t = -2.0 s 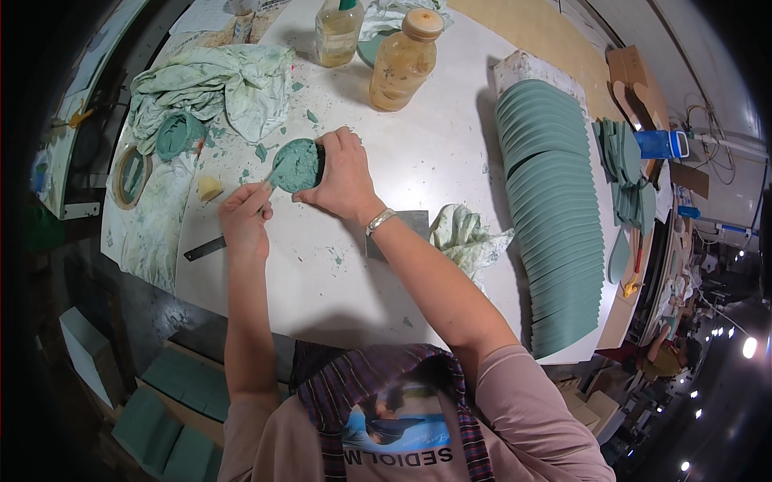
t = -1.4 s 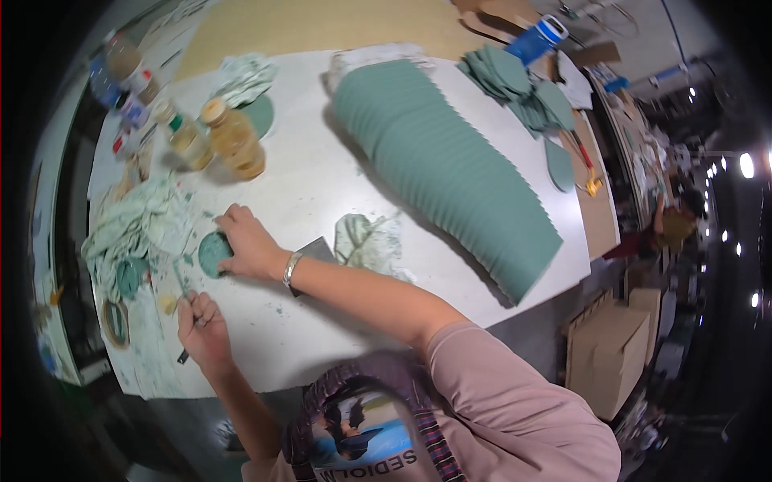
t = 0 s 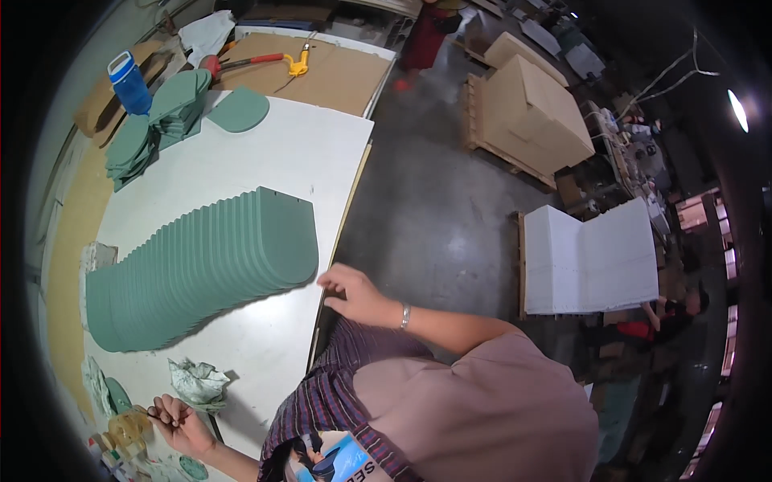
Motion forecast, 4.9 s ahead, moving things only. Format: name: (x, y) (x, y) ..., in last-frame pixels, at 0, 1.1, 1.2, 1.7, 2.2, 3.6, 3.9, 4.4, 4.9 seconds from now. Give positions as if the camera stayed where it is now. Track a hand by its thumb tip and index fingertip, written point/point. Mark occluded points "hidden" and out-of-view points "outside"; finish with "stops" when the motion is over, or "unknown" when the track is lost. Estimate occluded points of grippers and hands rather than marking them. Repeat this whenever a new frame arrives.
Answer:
narrow metal putty scraper: (144, 412) (194, 318) (196, 308) (193, 287) (178, 275) (170, 284) (169, 277) (171, 250) (178, 233)
stack of green rounded panels: (199, 268) (204, 291) (205, 291) (205, 284) (204, 280) (201, 264) (201, 264) (201, 264) (207, 271)
left hand: (149, 413)/(156, 415) (186, 325)/(191, 315) (186, 319)/(190, 309) (184, 293)/(176, 292) (166, 281)/(165, 283) (159, 296)/(157, 295) (158, 289)/(157, 288) (159, 253)/(158, 256) (170, 234)/(166, 239)
right hand: (330, 298)/(322, 281) (301, 239)/(278, 207) (301, 239)/(279, 208) (301, 238)/(279, 209) (301, 238)/(281, 209) (199, 226)/(208, 224) (199, 226)/(208, 223) (292, 217)/(256, 203) (300, 235)/(268, 213)

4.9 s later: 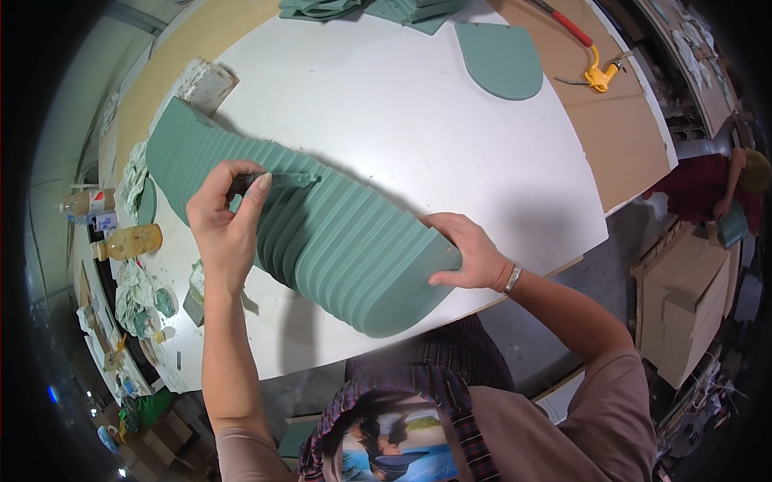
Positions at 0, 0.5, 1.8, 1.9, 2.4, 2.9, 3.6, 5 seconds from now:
narrow metal putty scraper: (280, 181) (281, 177) (295, 186) (299, 183) (300, 182) (286, 178) (222, 210) (264, 186)
stack of green rounded panels: (299, 219) hidden (300, 218) (300, 218) (299, 217) (296, 216) (287, 212) (286, 211)
left hand: (265, 176)/(258, 175) (266, 171)/(259, 172) (279, 188)/(278, 185) (281, 188)/(282, 186) (280, 190)/(281, 186) (268, 184)/(264, 181) (206, 216)/(201, 213) (244, 197)/(239, 194)

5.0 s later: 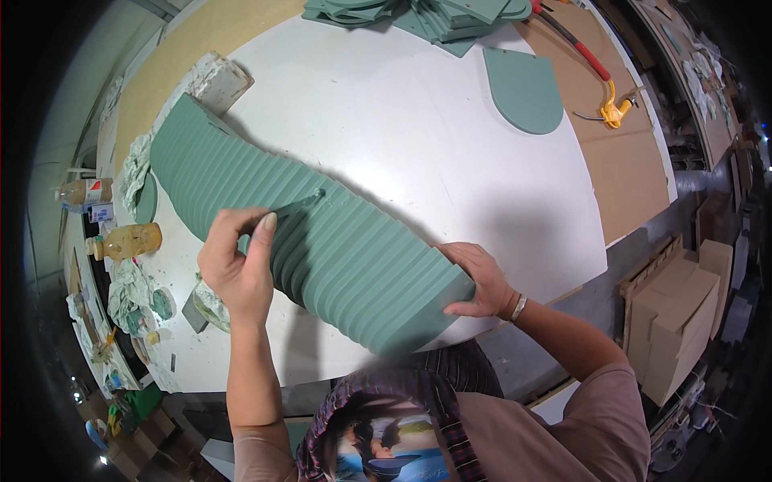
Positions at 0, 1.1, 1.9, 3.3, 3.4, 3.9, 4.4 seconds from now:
narrow metal putty scraper: (289, 207) (276, 188) (291, 191) (281, 185) (283, 182) (263, 190) (247, 214)
left hand: (267, 217)/(262, 214) (261, 181)/(255, 177) (275, 194)/(268, 192) (261, 176)/(262, 176) (265, 176)/(265, 175) (239, 183)/(243, 177) (224, 212)/(225, 207)

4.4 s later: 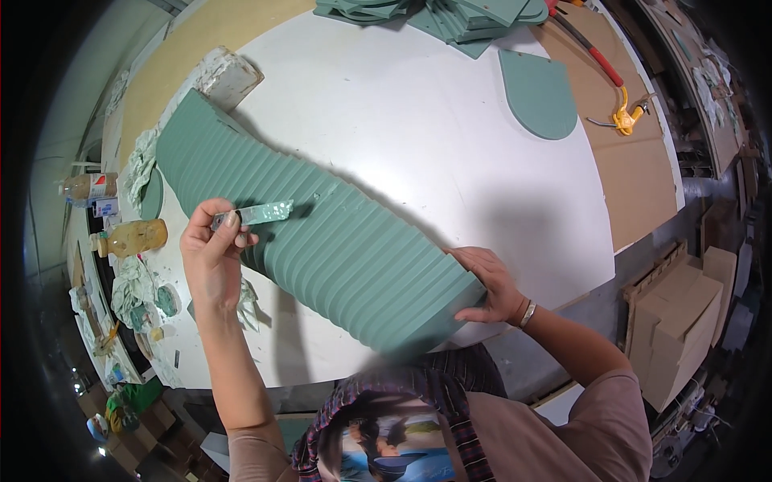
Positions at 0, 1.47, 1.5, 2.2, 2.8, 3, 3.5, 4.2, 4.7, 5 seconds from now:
narrow metal putty scraper: (257, 214) (221, 230) (220, 232) (233, 279) (283, 311) (289, 314) (307, 315) (312, 310) (310, 305) (310, 302)
left hand: (234, 212)/(234, 207) (205, 245)/(204, 232) (205, 246)/(205, 233) (220, 286)/(220, 272) (277, 314)/(267, 311) (283, 317)/(272, 315) (294, 318)/(288, 320) (296, 313)/(296, 317) (292, 309)/(291, 313) (293, 307)/(289, 309)
right hand: (453, 318)/(452, 249) (457, 318)/(455, 251) (457, 317)/(455, 251) (462, 309)/(461, 249) (462, 305)/(461, 254) (459, 306)/(458, 256) stops

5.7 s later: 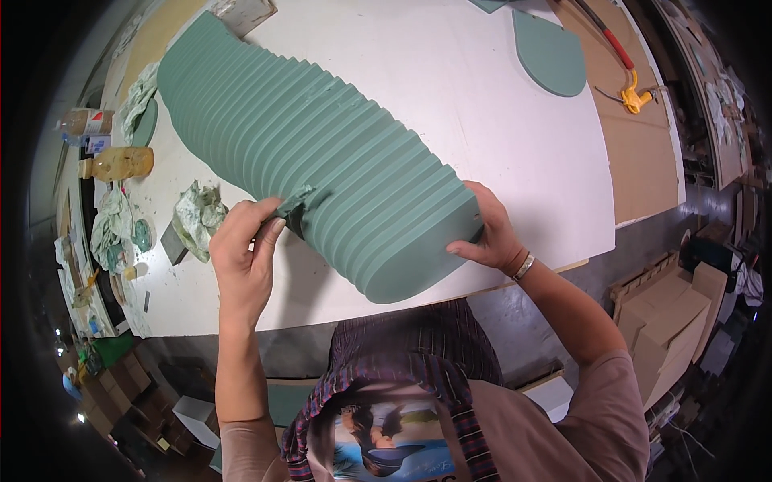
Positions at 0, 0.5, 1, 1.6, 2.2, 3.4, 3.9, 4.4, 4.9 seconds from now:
narrow metal putty scraper: (291, 204) (309, 204) (315, 198) (332, 201) (336, 198) (362, 244) (356, 233) (377, 218) (423, 175)
stack of green rounded panels: (308, 145) (307, 146) (307, 144) (308, 144) (308, 145) (309, 148) (317, 149) (321, 149) (326, 149)
left hand: (279, 219)/(279, 210) (287, 212)/(287, 203) (293, 206)/(293, 198) (307, 209)/(306, 201) (313, 205)/(313, 197) (337, 247)/(341, 239) (330, 239)/(334, 233) (350, 222)/(354, 214) (396, 178)/(402, 171)

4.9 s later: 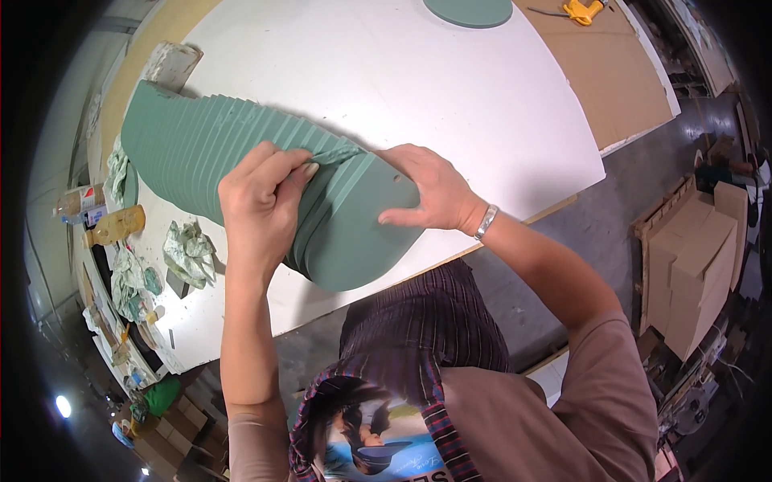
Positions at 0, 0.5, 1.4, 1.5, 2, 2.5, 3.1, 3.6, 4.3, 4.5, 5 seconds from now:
narrow metal putty scraper: (329, 157) (301, 204) (286, 238) (279, 234) (283, 234) (281, 240) (277, 244) (283, 241) (286, 251) (290, 238) (288, 247)
left hand: (304, 168)/(305, 160) (279, 214)/(276, 205) (269, 249)/(266, 241) (263, 246)/(259, 238) (275, 246)/(267, 239) (273, 249)/(266, 243) (266, 254)/(265, 240) (261, 255)/(277, 232) (272, 261)/(272, 246) (273, 251)/(272, 236) (271, 257)/(272, 241)

